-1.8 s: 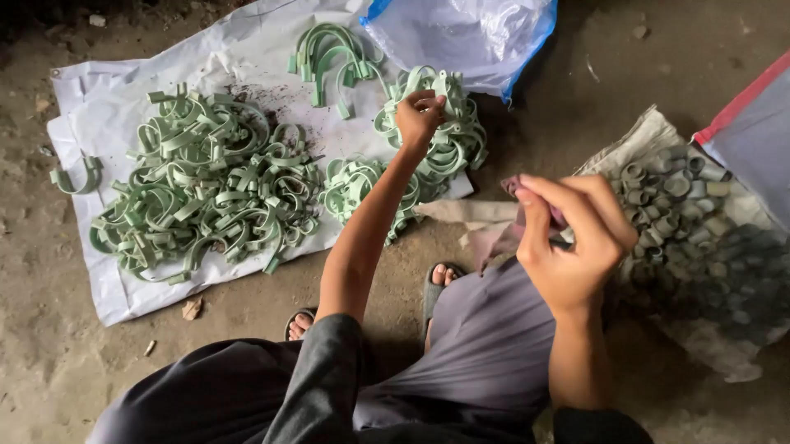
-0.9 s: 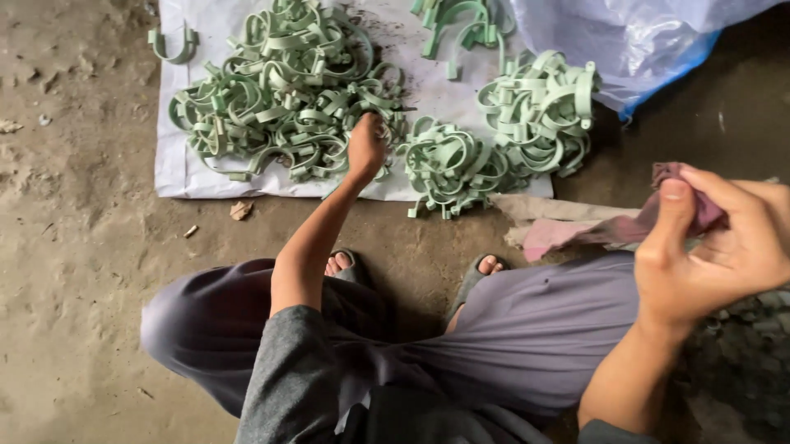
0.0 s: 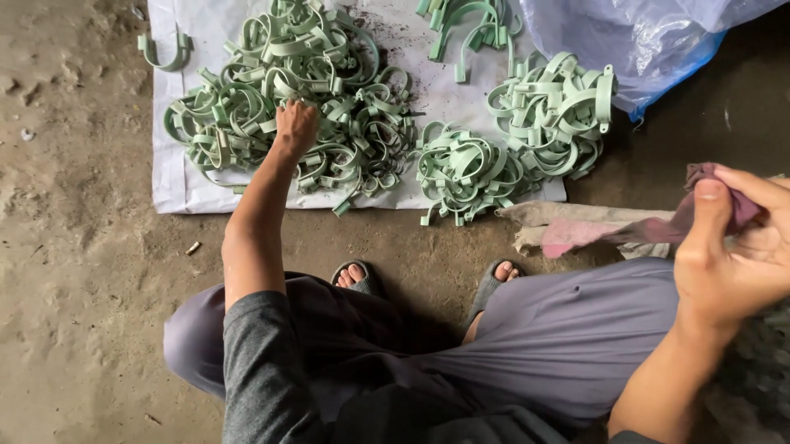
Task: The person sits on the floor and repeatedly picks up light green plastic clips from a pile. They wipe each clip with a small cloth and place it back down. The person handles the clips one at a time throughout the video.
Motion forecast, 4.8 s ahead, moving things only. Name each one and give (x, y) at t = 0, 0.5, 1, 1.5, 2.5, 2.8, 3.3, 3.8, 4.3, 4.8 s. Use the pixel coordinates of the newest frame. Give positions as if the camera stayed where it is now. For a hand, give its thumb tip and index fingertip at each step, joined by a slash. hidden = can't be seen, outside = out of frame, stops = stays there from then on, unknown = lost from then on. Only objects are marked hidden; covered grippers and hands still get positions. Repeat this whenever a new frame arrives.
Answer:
pink and beige cloth: (623, 229) (606, 261) (548, 288) (528, 308) (451, 323) (462, 320) (457, 296) (473, 303) (458, 315) (471, 298)
light green plastic clip: (294, 101) (351, 61) (596, 163) (514, 265) (419, 284) (424, 301) (487, 221) (476, 212) (444, 243) (454, 250)
left hand: (323, 124)/(313, 121) (356, 91)/(355, 49) (589, 199)/(591, 186) (497, 289)/(520, 261) (393, 264)/(405, 262) (412, 275)/(422, 269) (432, 273)/(440, 264) (458, 272)/(455, 256) (432, 276)/(437, 269) (447, 283)/(456, 285)
right hand: (719, 173)/(719, 173) (675, 197)/(678, 195) (636, 218)/(640, 204) (536, 230)/(538, 230) (466, 264)/(459, 259) (444, 304)/(438, 298) (463, 236)/(465, 232) (458, 237)/(459, 228) (445, 277)/(440, 278) (462, 236)/(451, 234)

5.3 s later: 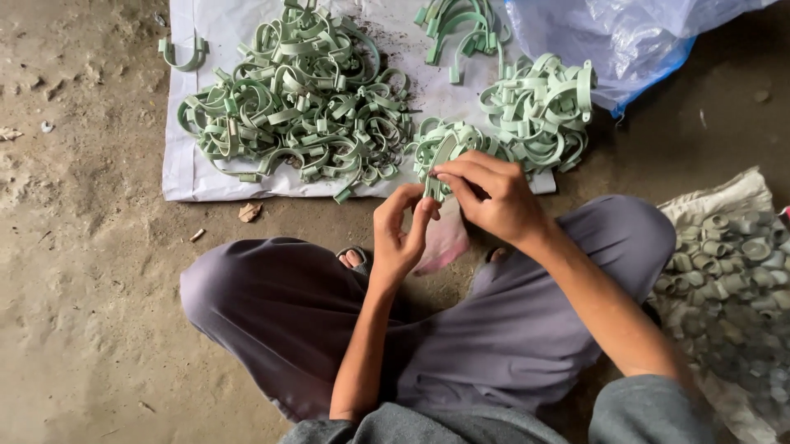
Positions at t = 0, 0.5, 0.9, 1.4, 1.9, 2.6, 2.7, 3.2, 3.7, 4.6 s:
pink and beige cloth: (444, 239) (457, 211) (454, 217) (446, 227) (457, 219) (471, 210) (484, 195) (448, 236) (462, 218) (470, 212)
light green plastic clip: (439, 160) (444, 176) (443, 179) (435, 185) (437, 199) (419, 215) (403, 209) (430, 207) (430, 201) (444, 202)
left hand: (429, 196)/(439, 199) (433, 201)/(442, 213) (441, 217)/(423, 217) (430, 211)/(434, 198) (430, 210)/(440, 199) (417, 216)/(422, 202) (386, 214)/(393, 197) (396, 195)/(393, 166) (445, 206)/(437, 197) (449, 223)/(450, 223)
right hand: (436, 171)/(431, 171) (457, 156)/(454, 154) (448, 162)/(450, 163) (437, 185)/(433, 183) (457, 183)/(437, 184) (494, 137)/(485, 133) (498, 118)/(494, 117) (455, 164)/(452, 161) (468, 155)/(465, 151) (471, 151)/(467, 153)

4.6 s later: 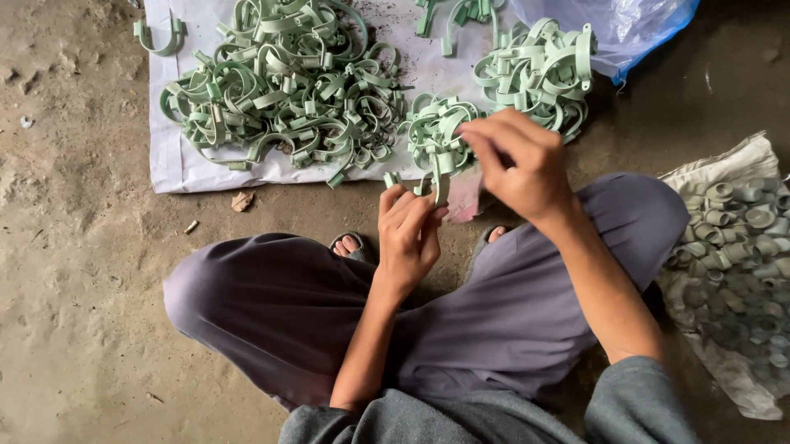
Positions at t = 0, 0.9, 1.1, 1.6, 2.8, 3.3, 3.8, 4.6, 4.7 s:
pink and beige cloth: (464, 195) (450, 222) (448, 216) (448, 218) (453, 221) (446, 222) (453, 222) (455, 222) (464, 216)
light green plastic clip: (437, 185) (430, 178) (429, 184) (433, 175) (436, 189) (403, 171) (423, 171) (436, 165) (450, 184)
left hand: (443, 207)/(443, 207) (437, 204)/(445, 195) (433, 202)/(439, 194) (423, 200)/(436, 204) (417, 217)/(429, 219) (422, 190)/(407, 153) (449, 217)/(422, 172) (445, 208)/(439, 180) (460, 217)/(453, 186)
right hand: (463, 129)/(459, 132) (448, 162)/(443, 165) (439, 174)/(436, 172) (438, 187)/(434, 189) (448, 206)/(442, 210) (439, 189)/(433, 193) (435, 184)/(434, 183) (448, 172)/(440, 176) (460, 155)/(451, 160)

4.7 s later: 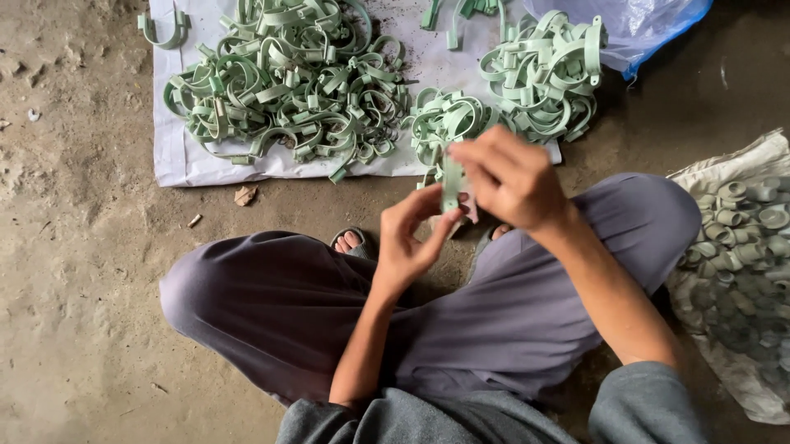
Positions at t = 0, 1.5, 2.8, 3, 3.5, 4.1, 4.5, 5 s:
pink and beige cloth: (464, 212) (475, 218) (467, 211) (450, 209) (445, 219) (463, 239) (463, 234) (467, 218)
light green plastic clip: (451, 179) (459, 177) (454, 150) (421, 134) (409, 135) (453, 163) (446, 163) (440, 152)
left hand: (461, 213)/(454, 181) (450, 214)/(455, 197) (426, 194)/(449, 184) (413, 186)/(424, 170) (414, 192)/(421, 173) (423, 196)/(447, 206) (433, 200)/(446, 203) (436, 192)/(446, 184)
right hand: (461, 149)/(452, 154) (470, 162)/(468, 160) (457, 178)/(458, 177) (449, 171)/(445, 172) (442, 192)/(427, 192) (466, 189)/(464, 191) (450, 196)/(459, 195) (472, 160)/(472, 158)

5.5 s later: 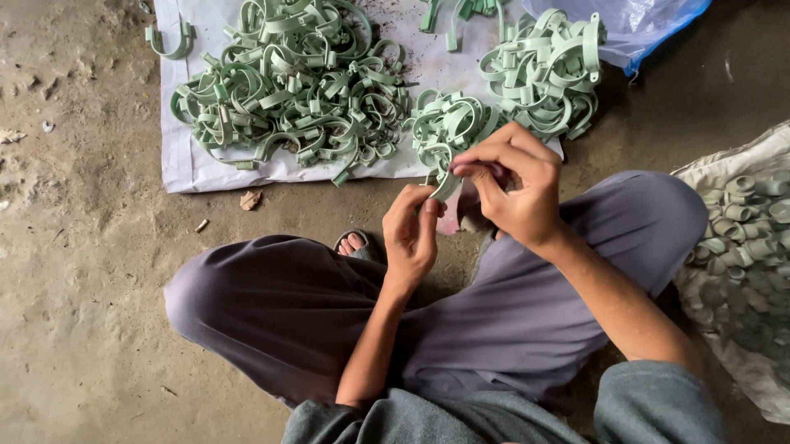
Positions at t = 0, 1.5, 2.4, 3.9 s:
pink and beige cloth: (462, 212) (447, 223) (451, 215) (496, 170)
light green plastic clip: (447, 175) (417, 142) (434, 151) (459, 154)
left hand: (428, 198)/(442, 196) (419, 183)/(428, 177) (434, 201)/(435, 200) (450, 195)/(450, 171)
right hand: (449, 156)/(452, 156) (432, 185)/(435, 184) (428, 183)/(430, 183) (498, 138)/(502, 153)

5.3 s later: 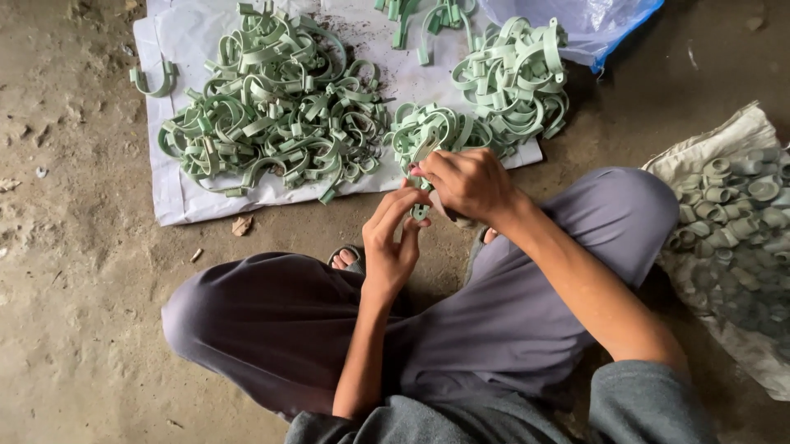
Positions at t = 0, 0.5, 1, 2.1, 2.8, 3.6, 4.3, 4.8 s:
pink and beige cloth: (454, 212) (482, 165) (541, 144) (493, 138) (483, 146) (467, 148) (398, 213) (397, 207)
light green plastic clip: (417, 191) (396, 165) (441, 117) hidden hidden hidden hidden hidden
light green plastic clip: hidden hidden hidden hidden (305, 150) (382, 51) (375, 143) (380, 154)
left hand: (428, 215)/(431, 203) (404, 201)/(410, 187) (456, 144)/(462, 139) (319, 194)/(323, 170) (322, 156)/(320, 154) (391, 109)/(381, 62) (382, 184)/(375, 162) (384, 192)/(383, 168)
right hand: (419, 166)/(432, 175) (497, 74)/(503, 92) (599, 58)/(610, 83) (530, 58)/(551, 76) (513, 61)/(526, 80) (504, 92)/(518, 58) (378, 168)/(371, 166) (388, 175)/(380, 173)

